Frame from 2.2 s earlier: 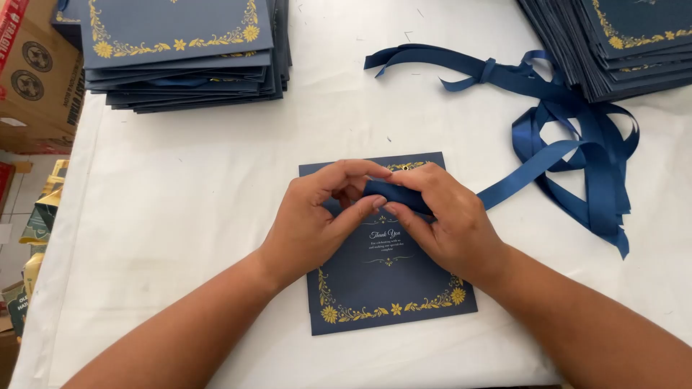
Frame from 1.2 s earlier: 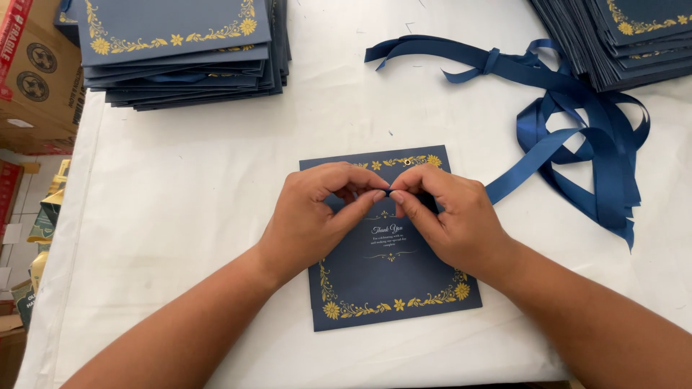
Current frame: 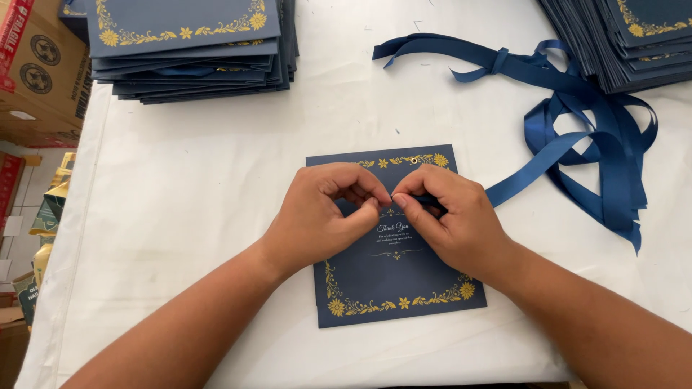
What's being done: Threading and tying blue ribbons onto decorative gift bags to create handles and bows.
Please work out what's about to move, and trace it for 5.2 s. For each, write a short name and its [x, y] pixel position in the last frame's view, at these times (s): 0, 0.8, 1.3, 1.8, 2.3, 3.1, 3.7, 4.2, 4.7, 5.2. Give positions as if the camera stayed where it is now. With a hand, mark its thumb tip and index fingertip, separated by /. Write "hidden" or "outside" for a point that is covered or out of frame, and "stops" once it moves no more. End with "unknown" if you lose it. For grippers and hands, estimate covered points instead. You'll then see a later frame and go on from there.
navy gift bag with gold floral border: [394, 232] [394, 232] [392, 273] [388, 294] [389, 293] [389, 294] [385, 296] [372, 288] stops
blue satin ribbon: [519, 179] [525, 172] [529, 194] [523, 202] [522, 203] [521, 199] [518, 200] [496, 209] [435, 204] [372, 117]
left hand: [378, 202]/[388, 201] [394, 201]/[394, 178] [378, 207]/[373, 181] [362, 226]/[366, 211] [363, 225]/[368, 210] [365, 206]/[372, 209] [375, 215]/[383, 187] [332, 137]/[323, 129] [359, 161]/[359, 150] [369, 163]/[353, 130]
right hand: [400, 192]/[394, 197] [410, 187]/[408, 183] [403, 194]/[408, 199] [395, 210]/[403, 214] [393, 210]/[401, 214] [394, 212]/[398, 212] [389, 216]/[396, 216] [383, 224]/[384, 200] [441, 220]/[409, 159] [403, 209]/[413, 204]

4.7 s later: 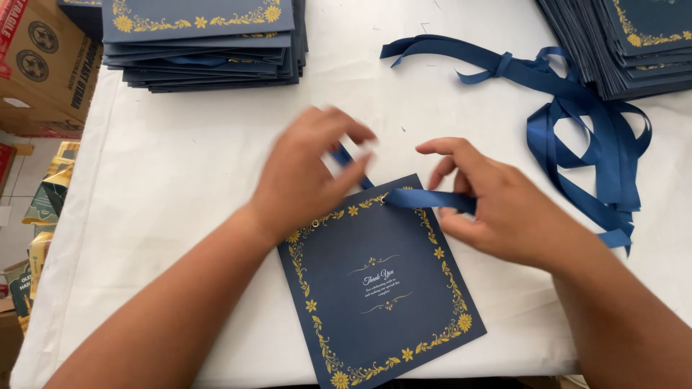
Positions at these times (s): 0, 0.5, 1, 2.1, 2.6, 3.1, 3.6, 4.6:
navy gift bag with gold floral border: [378, 278] [378, 278] [387, 284] [405, 280] stops
blue satin ribbon: [443, 200] [387, 112] [369, 148] [402, 156] [448, 135] [480, 165] [430, 182] [446, 188]
left hand: [371, 155]/[371, 145] [381, 158]/[366, 125] [349, 120]/[358, 72] [393, 188]/[410, 99] [316, 101]/[312, 67] [409, 177]/[412, 127] [408, 173]/[392, 110] [406, 184]/[408, 167]
right hand: [448, 217]/[418, 156] [416, 202]/[426, 197] [402, 188]/[408, 194] [417, 219]/[413, 172] [484, 137]/[475, 151] [398, 216]/[389, 172] [410, 186]/[417, 163] [419, 181]/[415, 183]

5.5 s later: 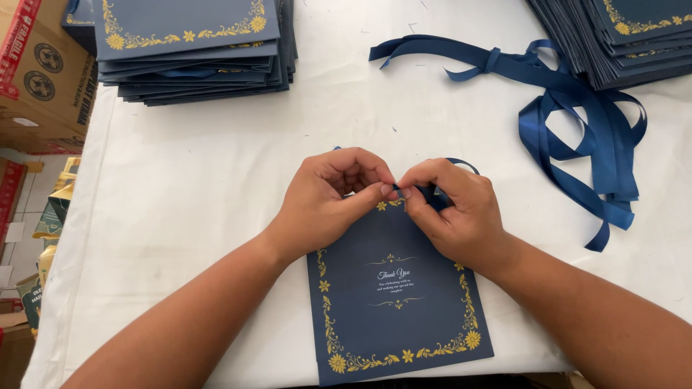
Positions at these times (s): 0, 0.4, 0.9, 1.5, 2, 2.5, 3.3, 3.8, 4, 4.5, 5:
navy gift bag with gold floral border: [395, 278] [395, 278] [395, 278] [395, 278] [393, 278] [424, 273] [438, 269] [436, 268] [433, 270] [417, 279] [433, 286]
blue satin ribbon: [438, 197] [438, 198] [493, 188] [490, 185] [417, 186] [508, 186] [488, 198] [488, 196] [484, 197] [375, 222] [422, 221]
left hand: [393, 188]/[395, 180] [386, 193]/[393, 192] [376, 195]/[391, 201] [381, 183]/[384, 194] [341, 202]/[334, 199] [361, 202]/[357, 200] [375, 212]/[369, 216] [363, 216]/[371, 215] [363, 221]/[375, 210] [301, 121]/[299, 97] [348, 189]/[320, 202]
right hand: [405, 183]/[399, 185] [404, 187]/[395, 192] [396, 187]/[392, 187] [401, 185]/[395, 181] [407, 176]/[406, 178] [401, 203]/[406, 204] [387, 215]/[392, 219] [388, 222]/[399, 223] [383, 225]/[393, 226] [360, 270]/[360, 200] [416, 181]/[428, 171]

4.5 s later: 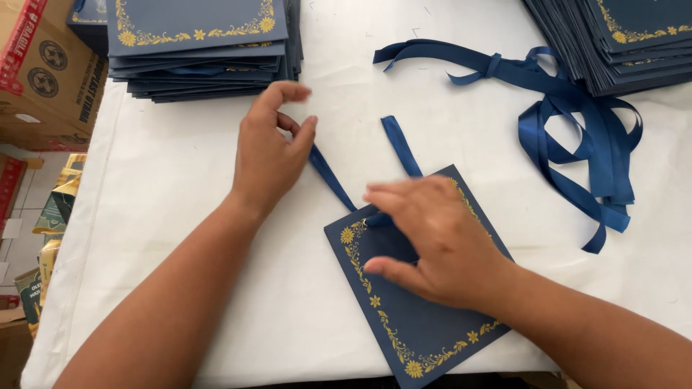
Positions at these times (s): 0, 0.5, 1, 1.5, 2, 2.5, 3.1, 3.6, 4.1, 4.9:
navy gift bag with gold floral border: [422, 274] [435, 284] [393, 293] stops
blue satin ribbon: [381, 219] [426, 220] [410, 226] [404, 219] [390, 220] [396, 212] [390, 215] [384, 224] [383, 225] [385, 219]
left hand: [309, 120]/[308, 97] [353, 188]/[325, 201] [359, 169]/[336, 182] [359, 171]/[347, 179] [357, 152]/[340, 125] [378, 213]/[376, 218] [373, 204]/[371, 223] [348, 162]/[317, 183] [348, 177]/[321, 186] [346, 154]/[333, 163]
right hand: [366, 266]/[367, 198] [420, 182]/[432, 172] [417, 193]/[437, 193] [423, 172]/[429, 174] [427, 153]/[443, 148] [410, 214]/[423, 219] [410, 213]/[418, 212] [422, 167]/[450, 185] [413, 180]/[423, 185] [444, 134]/[442, 134]

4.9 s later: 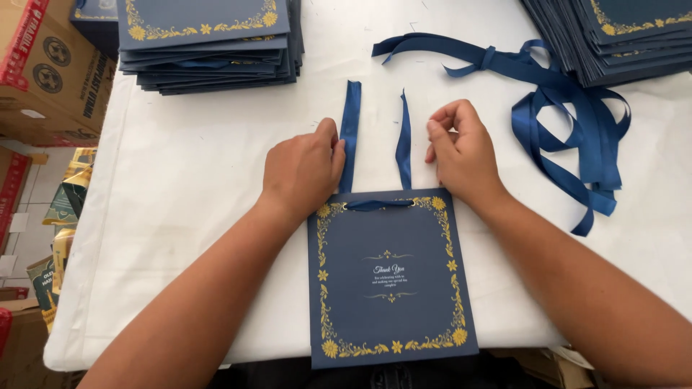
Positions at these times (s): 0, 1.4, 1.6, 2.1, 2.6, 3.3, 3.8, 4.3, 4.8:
navy gift bag with gold floral border: [389, 273] [389, 273] [389, 273] [389, 273] [389, 273] [375, 252] [367, 239] [372, 211] [381, 190]
blue satin ribbon: [378, 204] [371, 129] [373, 126] [369, 122] [371, 134] [367, 138] [366, 129] [362, 112] [364, 101]
left hand: [340, 142]/[328, 151] [364, 86]/[356, 87] [371, 90]/[366, 88] [358, 85]/[369, 76] [364, 107]/[370, 106] [349, 68]/[357, 72] [330, 60]/[332, 66] [314, 52]/[311, 62] [343, 69]/[341, 71]
right hand: [434, 122]/[432, 122] [378, 91]/[387, 94] [379, 87]/[394, 92] [371, 91]/[369, 94] [358, 112]/[365, 119] [355, 129]/[355, 132] [361, 119]/[357, 125] [379, 115]/[368, 117] [373, 92]/[373, 96]

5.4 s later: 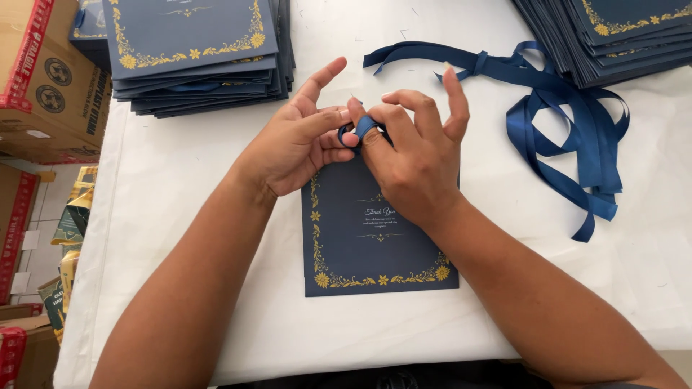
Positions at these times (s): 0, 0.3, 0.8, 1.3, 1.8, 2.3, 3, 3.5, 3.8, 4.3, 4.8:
left hand: [349, 112]/[346, 63] [356, 107]/[353, 66] [353, 122]/[344, 71] [358, 134]/[335, 40] [358, 135]/[338, 50] [369, 137]/[358, 60] [360, 131]/[357, 67] [364, 128]/[349, 56] [349, 127]/[321, 41] [375, 117]/[373, 110] [358, 112]/[363, 113]
right hand: [351, 106]/[374, 136] [362, 97]/[387, 136] [373, 121]/[378, 145] [367, 136]/[371, 146] [372, 135]/[375, 141] [368, 136]/[382, 148] [375, 132]/[374, 141] [375, 126]/[371, 92] [382, 118]/[372, 115] [381, 117]/[377, 114] [376, 118]/[382, 118]

